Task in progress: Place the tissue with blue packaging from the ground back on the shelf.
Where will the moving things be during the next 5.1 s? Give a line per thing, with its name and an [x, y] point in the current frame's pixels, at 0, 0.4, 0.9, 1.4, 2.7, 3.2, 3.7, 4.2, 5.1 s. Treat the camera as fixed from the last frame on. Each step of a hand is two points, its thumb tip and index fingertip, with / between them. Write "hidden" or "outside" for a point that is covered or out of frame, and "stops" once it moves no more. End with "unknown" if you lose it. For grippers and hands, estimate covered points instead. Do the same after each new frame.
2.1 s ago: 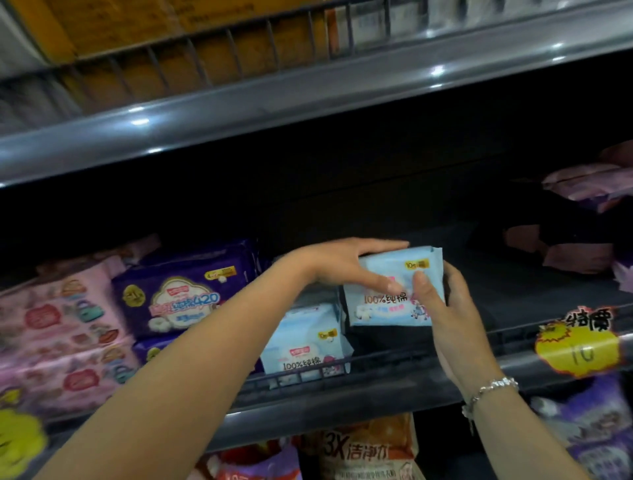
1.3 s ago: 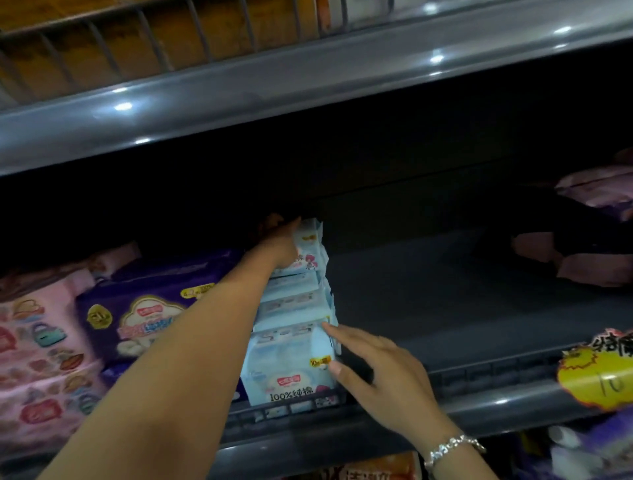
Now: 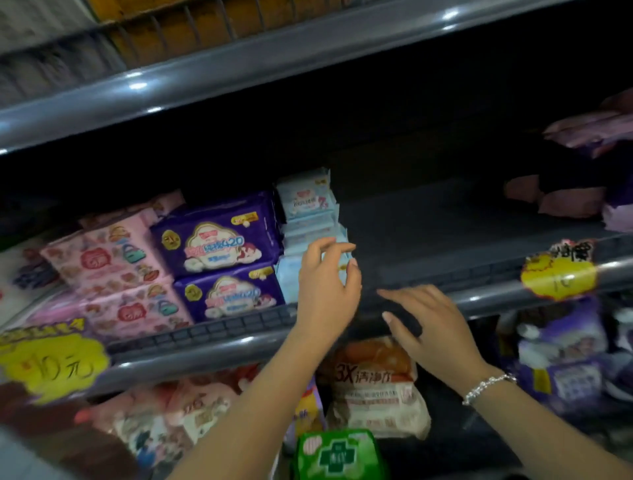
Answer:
light blue tissue pack: hidden outside outside outside outside [511, 474] [500, 352] [466, 259] [401, 244]
light blue tissue pack: hidden outside outside outside outside outside [428, 451] [348, 208] [316, 206]
left hand: [354, 259]/[353, 247] [397, 406]/[395, 392] outside outside outside outside [421, 410]/[410, 368] [367, 205]/[355, 169] [326, 203]/[311, 169]
right hand: [385, 312]/[378, 293] [418, 433]/[412, 408] outside outside outside [485, 440]/[508, 445] [480, 312]/[500, 287] [462, 240]/[474, 221] [407, 245]/[429, 221]

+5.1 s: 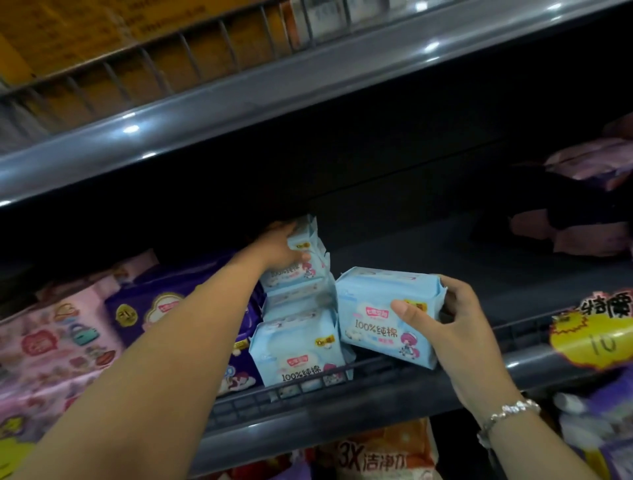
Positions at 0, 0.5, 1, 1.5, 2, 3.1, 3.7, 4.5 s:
light blue tissue pack: [389, 315] [391, 297] [298, 270] [298, 270] [285, 272] stops
light blue tissue pack: [298, 257] [279, 240] hidden hidden hidden hidden hidden hidden
left hand: [309, 253]/[293, 216] [385, 306]/[397, 242] [303, 270]/[300, 240] [312, 270]/[301, 229] [342, 295]/[329, 260] outside outside outside
right hand: [398, 310]/[423, 275] [405, 296]/[425, 243] [375, 346]/[377, 298] [389, 355]/[373, 306] [378, 385]/[375, 325] outside outside outside

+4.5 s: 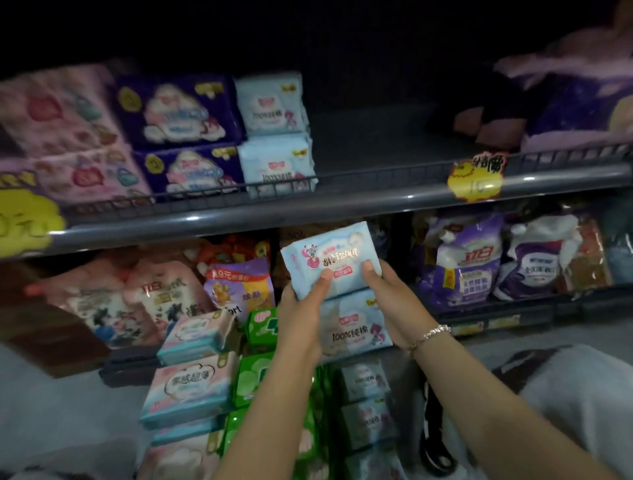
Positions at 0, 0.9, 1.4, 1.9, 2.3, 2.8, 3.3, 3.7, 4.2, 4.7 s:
light blue tissue pack: [331, 261] [157, 160] [168, 157] [192, 184] [205, 199] [232, 126] [260, 17] [259, 42] [262, 45] [260, 33]
light blue tissue pack: [351, 325] [286, 136] [267, 110] [257, 106] [263, 102] stops
left hand: [334, 270]/[320, 270] [133, 167]/[147, 161] [147, 164]/[156, 157] [161, 171]/[176, 173] [188, 172]/[192, 163] [204, 144]/[191, 131] [227, 13]/outside [235, 42]/[225, 30] [239, 54]/[231, 41] [227, 18]/[218, 22]
right hand: [357, 257]/[353, 257] [292, 117]/[316, 94] [274, 91]/[292, 72] [260, 108]/[272, 67] [212, 168]/[221, 146] [254, 128]/[267, 120] [278, 21]/[291, 5] [275, 50]/[283, 29] [278, 52]/[282, 37] [288, 35]/[296, 27]

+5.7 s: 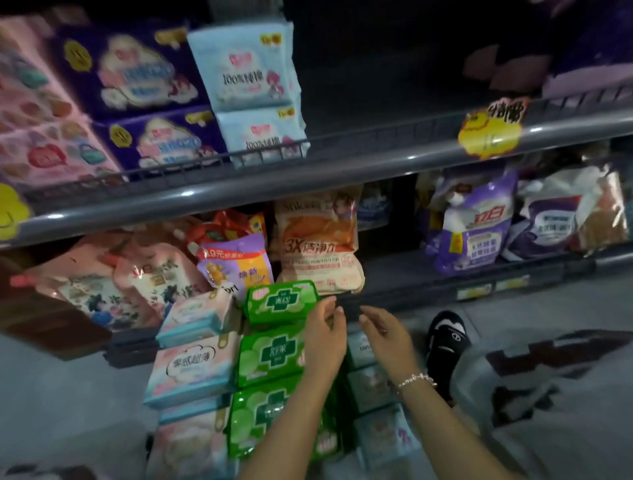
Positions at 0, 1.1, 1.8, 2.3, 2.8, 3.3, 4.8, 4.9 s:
light blue tissue pack: [384, 435] [390, 435] [376, 380] [378, 377] [386, 320] [310, 120] outside outside
left hand: [339, 307]/[335, 296] [367, 400]/[359, 417] [371, 378]/[356, 376] [375, 376]/[377, 375] [381, 314]/[366, 307] [297, 141]/[289, 117] outside outside
right hand: [361, 322]/[358, 311] [400, 415]/[396, 426] [385, 366]/[382, 373] [386, 361]/[380, 371] [395, 305]/[396, 327] [346, 128]/[337, 133] outside outside

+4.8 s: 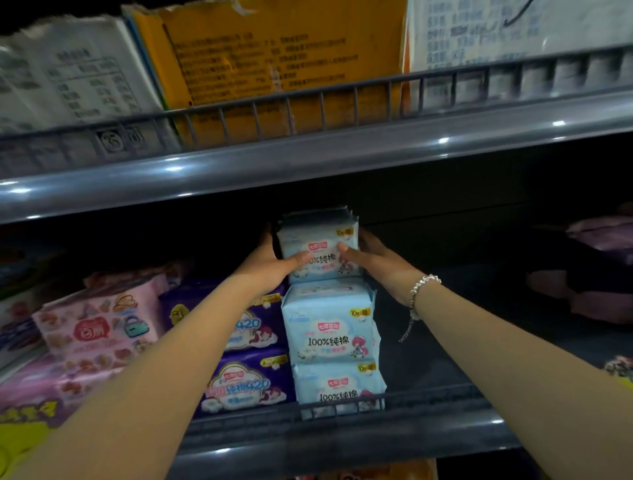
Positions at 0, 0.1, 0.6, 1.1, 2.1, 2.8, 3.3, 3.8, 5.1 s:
light blue tissue pack: [319, 249] [319, 250] [331, 278] [331, 278] [331, 278] [331, 278] hidden hidden hidden
light blue tissue pack: outside outside outside outside outside outside [332, 260] [327, 262] [323, 263]
left hand: [312, 252]/[283, 224] [311, 248]/[271, 219] [417, 427]/[411, 404] outside outside outside [306, 279]/[281, 235] [310, 280]/[282, 246] [309, 281]/[263, 263]
right hand: [329, 246]/[345, 230] [342, 248]/[358, 232] [444, 441]/[439, 403] outside outside outside [367, 287]/[381, 236] [356, 289]/[375, 243] [354, 292]/[378, 256]

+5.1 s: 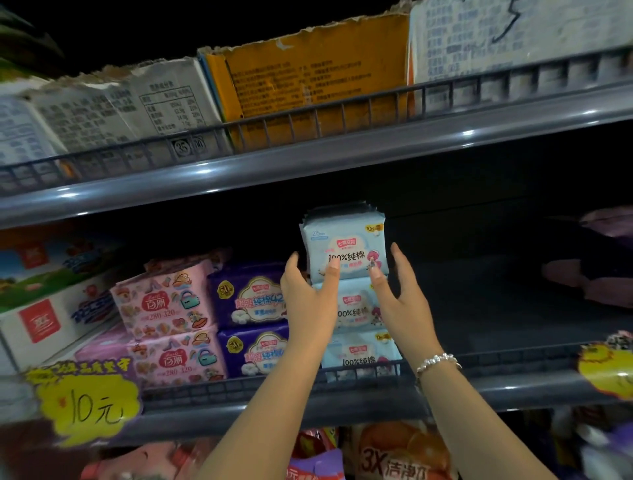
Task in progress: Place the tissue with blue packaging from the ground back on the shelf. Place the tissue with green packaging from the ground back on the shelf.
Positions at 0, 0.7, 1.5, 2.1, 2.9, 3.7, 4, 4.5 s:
bunch of green tissue packs: outside outside outside outside outside outside outside [482, 273]
left hand: [334, 258]/[294, 246] outside/[301, 454] outside outside outside outside [502, 478]/[446, 403] [465, 266]/[445, 250]
right hand: [371, 267]/[393, 239] outside/[382, 447] outside outside outside outside [576, 451]/[565, 452] [490, 251]/[497, 269]

